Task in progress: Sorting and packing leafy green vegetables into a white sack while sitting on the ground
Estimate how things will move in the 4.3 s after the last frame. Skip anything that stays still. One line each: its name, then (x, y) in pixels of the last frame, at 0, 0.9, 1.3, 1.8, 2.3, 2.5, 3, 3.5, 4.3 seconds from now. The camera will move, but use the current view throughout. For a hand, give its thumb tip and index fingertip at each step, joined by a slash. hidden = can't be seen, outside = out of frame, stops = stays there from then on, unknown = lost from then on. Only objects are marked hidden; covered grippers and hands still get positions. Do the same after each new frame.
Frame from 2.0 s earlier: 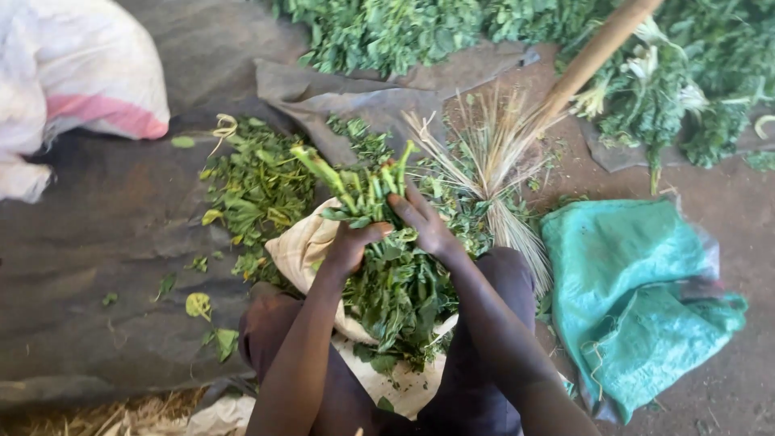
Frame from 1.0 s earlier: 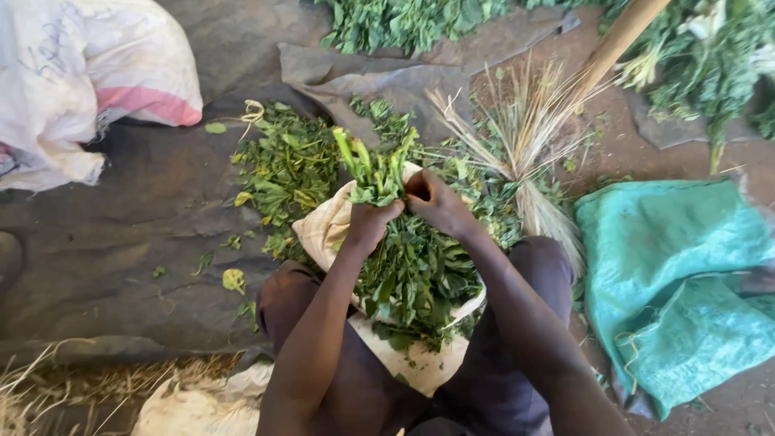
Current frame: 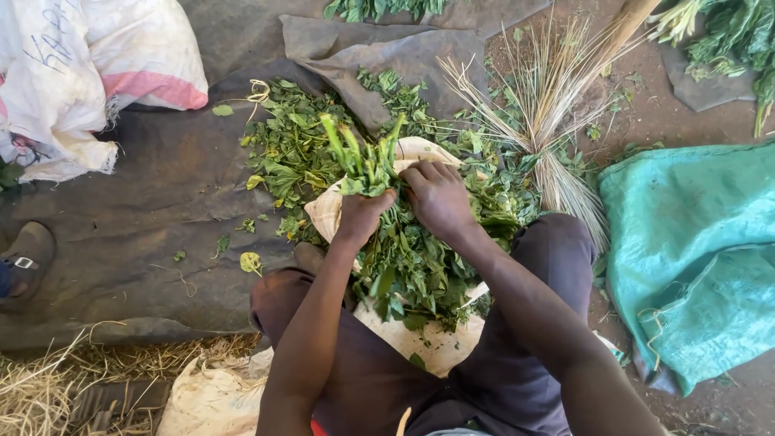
large bunch of leafy greens: (390, 218) (379, 213) (401, 218) (408, 222) (274, 186) (235, 175) (255, 164) (267, 156) (389, 204)
leafy green sprig: hidden hidden hidden hidden hidden hidden (439, 195) (453, 162) (430, 160)
left hand: (401, 177)/(381, 208) (388, 186)/(378, 192) (415, 193)/(408, 181) (435, 217)/(419, 189) (281, 171)/(291, 183) (250, 163)/(231, 159) (285, 160)/(262, 147) (294, 155)/(264, 141) (406, 188)/(389, 148)
right hand: (410, 186)/(404, 176) (403, 204)/(394, 190) (391, 231)/(408, 203) (384, 239)/(421, 242) (394, 237)/(399, 212) (424, 188)/(430, 180) (413, 202)/(411, 191) (447, 161)/(446, 152) (438, 152)/(431, 156)

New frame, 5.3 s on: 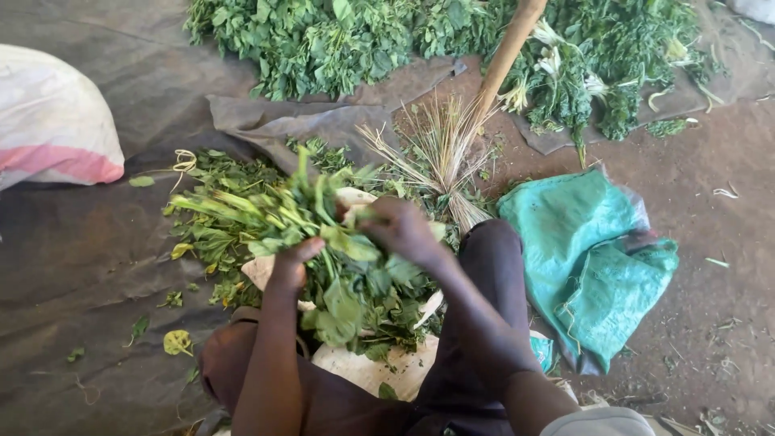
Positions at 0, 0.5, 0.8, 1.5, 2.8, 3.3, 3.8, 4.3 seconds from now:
large bunch of leafy greens: (309, 236) (299, 235) (319, 236) (341, 251) (211, 255) (241, 242) (298, 242) (343, 260)
leafy green sprig: hidden hidden hidden hidden (381, 267) (382, 211) (332, 250) hidden
left hand: (330, 235)/(329, 211) (301, 228)/(298, 223) (323, 241)/(316, 223) (360, 270)/(357, 240) (213, 233)/(178, 235) (262, 219)/(264, 231) (304, 228)/(308, 218) (328, 257)/(320, 223)
right hand: (359, 226)/(369, 221) (383, 202)/(377, 201) (365, 207)/(366, 204) (358, 210)/(347, 188) (363, 282)/(371, 281) (392, 214)/(392, 226) (324, 236)/(331, 226) (350, 244)/(333, 241)

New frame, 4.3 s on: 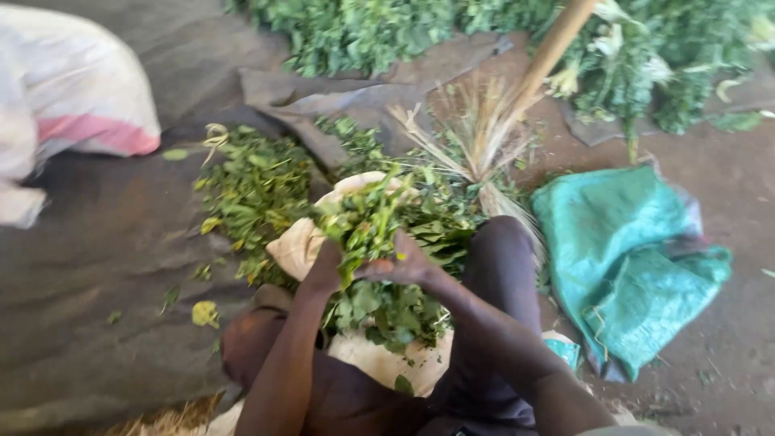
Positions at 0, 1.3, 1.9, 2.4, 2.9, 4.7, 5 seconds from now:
large bunch of leafy greens: (375, 254) (271, 225) hidden hidden (272, 258) (372, 263) (391, 257)
dry straw tying strip: hidden hidden hidden hidden (542, 250) (470, 240) (472, 244)
left hand: (361, 253)/(354, 217) (253, 213)/(256, 203) unknown
right hand: (383, 238)/(366, 233) (618, 359)/(541, 392) (535, 271)/(529, 279) (512, 254)/(518, 253) (544, 259)/(546, 250) (397, 233)/(395, 228) (419, 240)/(408, 230)

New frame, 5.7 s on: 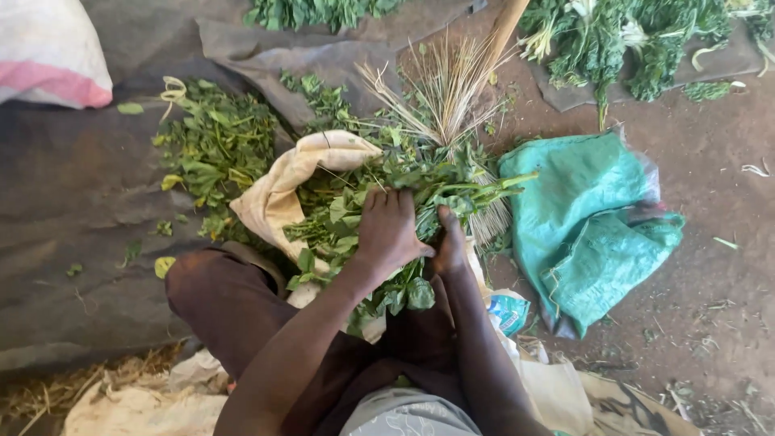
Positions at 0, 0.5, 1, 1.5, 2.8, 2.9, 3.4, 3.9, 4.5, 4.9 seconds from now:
large bunch of leafy greens: (406, 218) (398, 212) (370, 174) (392, 213) (379, 273) (388, 277) (409, 280) (407, 279) (402, 279) (409, 282)
dry straw tying strip: (434, 221) (427, 226) (433, 242) (391, 192) (415, 231) (415, 230) (400, 222) (409, 223) (432, 219) (423, 233)
left hand: (430, 244)/(408, 194) (423, 221)/(400, 186) (390, 173)/(388, 153) (405, 228)/(379, 183) (391, 225)/(401, 219) (396, 227)/(404, 219) (414, 223)/(416, 237) (394, 231)/(395, 232) (425, 216)/(418, 207) (414, 238)/(416, 238)
right hand: (449, 202)/(436, 203) (431, 227)/(432, 230) (466, 287)/(467, 286) (445, 194)/(446, 201) (418, 203)/(414, 220) (421, 207)/(419, 223) (522, 177)/(529, 157) (415, 227)/(415, 223) (418, 224)/(417, 227) (421, 233)/(430, 228)

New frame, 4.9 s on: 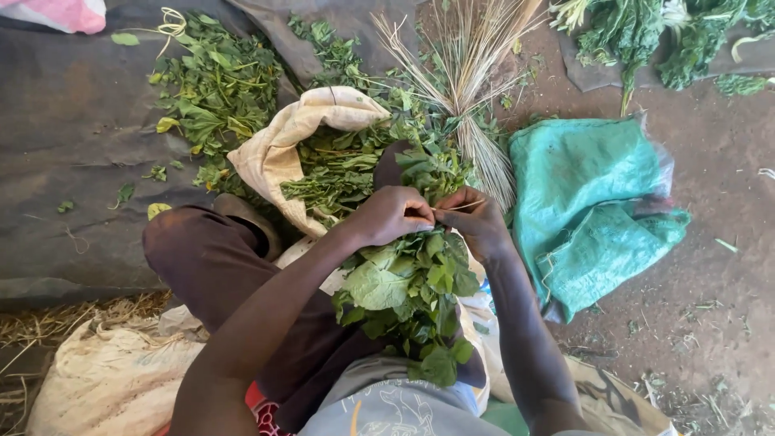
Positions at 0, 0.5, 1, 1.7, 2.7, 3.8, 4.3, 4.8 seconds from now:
left hand: (429, 216)/(431, 216) (428, 201)/(429, 204) (419, 201)/(430, 201) (416, 208)/(395, 217) (412, 200)/(407, 203) (427, 206)/(424, 195) (423, 217)/(418, 215) (419, 210)/(418, 207)

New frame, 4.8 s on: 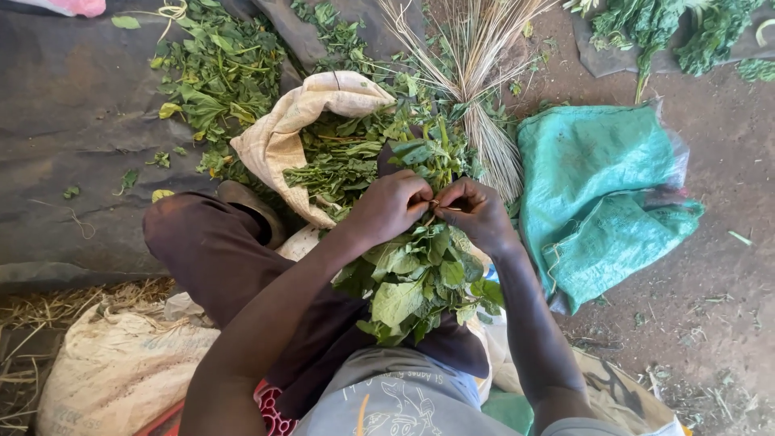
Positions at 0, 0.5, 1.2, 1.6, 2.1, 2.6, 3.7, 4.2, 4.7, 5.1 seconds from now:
large bunch of leafy greens: (421, 248) (418, 245) (404, 246) (395, 226) (144, 83) hidden hidden hidden hidden hidden
white woven sack: (287, 133) (287, 133) (287, 133) (287, 133) (287, 133) (287, 133) (221, 136) (197, 154) (212, 154) (230, 141)
dry straw tying strip: (436, 205) (435, 197) (412, 210) (406, 191) hidden hidden hidden hidden hidden hidden
small handful of leafy greens: hidden hidden hidden hidden hidden hidden hidden (368, 179) (382, 169) (383, 104)
left hand: (427, 198)/(426, 196) (416, 189)/(429, 185) (397, 203)/(386, 202) (390, 183)/(393, 187) (204, 98)/(200, 141) outside (272, 77)/(244, 55) (276, 88)/(246, 57) (286, 83)/(262, 54) (334, 100)/(336, 89)
right hand: (437, 212)/(444, 205) (434, 190)/(438, 191) (433, 219)/(439, 221) (441, 212)/(432, 187) (481, 189)/(489, 171) (502, 214)/(507, 203) (342, 197)/(338, 166) (336, 177)/(343, 163) (381, 160)/(379, 145) (386, 112)/(383, 98)

